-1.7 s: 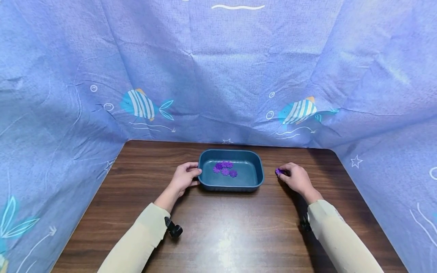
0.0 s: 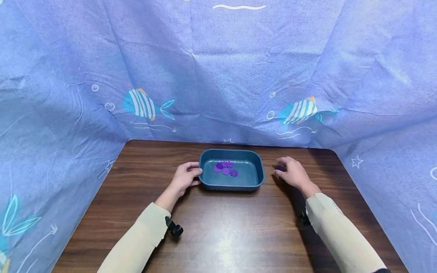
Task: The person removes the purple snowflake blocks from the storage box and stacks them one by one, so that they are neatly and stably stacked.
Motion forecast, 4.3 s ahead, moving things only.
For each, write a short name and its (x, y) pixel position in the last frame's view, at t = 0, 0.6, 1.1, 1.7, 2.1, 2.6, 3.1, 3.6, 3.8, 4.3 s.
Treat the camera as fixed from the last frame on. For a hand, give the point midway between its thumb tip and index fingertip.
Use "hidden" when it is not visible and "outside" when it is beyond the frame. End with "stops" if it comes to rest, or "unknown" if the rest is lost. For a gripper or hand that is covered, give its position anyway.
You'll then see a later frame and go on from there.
purple snowflake block: (234, 173) (234, 173) (234, 173) (234, 173) (233, 173) (233, 173) (233, 172) (235, 170) (237, 166) (249, 160)
right hand: (277, 166) (261, 156) (242, 159) (233, 172) (233, 173) (232, 175) (233, 174) (235, 171) (237, 167) (250, 161)

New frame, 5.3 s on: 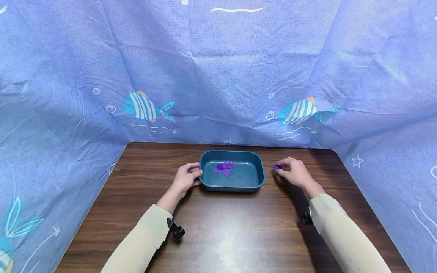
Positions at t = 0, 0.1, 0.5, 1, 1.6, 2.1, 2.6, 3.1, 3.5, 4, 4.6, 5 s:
right hand: (278, 168) (280, 169) (283, 172) (282, 173) (283, 173) (277, 165) (260, 157) (241, 160) (233, 164) (230, 167) stops

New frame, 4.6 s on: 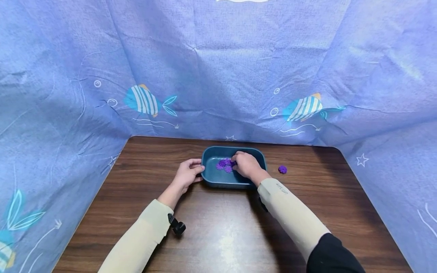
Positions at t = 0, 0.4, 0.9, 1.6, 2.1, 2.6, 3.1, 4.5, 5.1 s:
purple snowflake block: (232, 162) (233, 163) (233, 163) (237, 161) (246, 158) (259, 157) (273, 161) (283, 168) (283, 168)
right hand: (232, 165) (232, 166) (232, 165) (236, 162) (245, 159) (258, 157) (274, 162) (286, 169) (286, 169)

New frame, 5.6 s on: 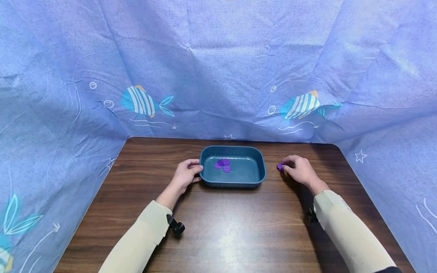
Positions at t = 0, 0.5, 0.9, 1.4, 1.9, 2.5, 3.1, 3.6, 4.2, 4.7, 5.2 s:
right hand: (284, 165) (275, 154) (258, 152) (242, 159) (229, 168) (226, 170) (226, 171) (225, 170) (225, 169) (228, 169) (233, 166)

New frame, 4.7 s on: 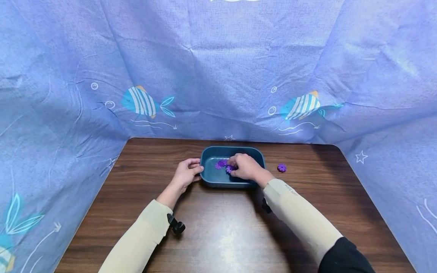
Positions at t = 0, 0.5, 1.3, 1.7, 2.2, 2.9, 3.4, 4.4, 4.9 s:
purple snowflake block: (229, 170) (234, 166) (250, 158) (258, 158) (272, 160) (281, 165) stops
right hand: (229, 170) (234, 166) (249, 159) (258, 159) (273, 161) (285, 166) (286, 168) (285, 168) (285, 163)

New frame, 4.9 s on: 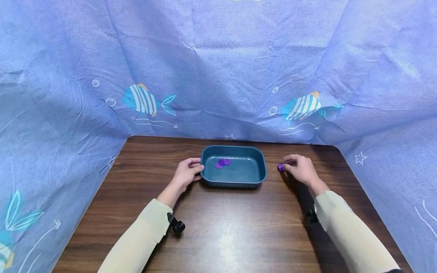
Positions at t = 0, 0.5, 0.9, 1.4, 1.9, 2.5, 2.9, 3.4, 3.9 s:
right hand: (285, 163) (267, 152) (246, 153) (229, 158) (225, 162) (225, 165) (225, 164) stops

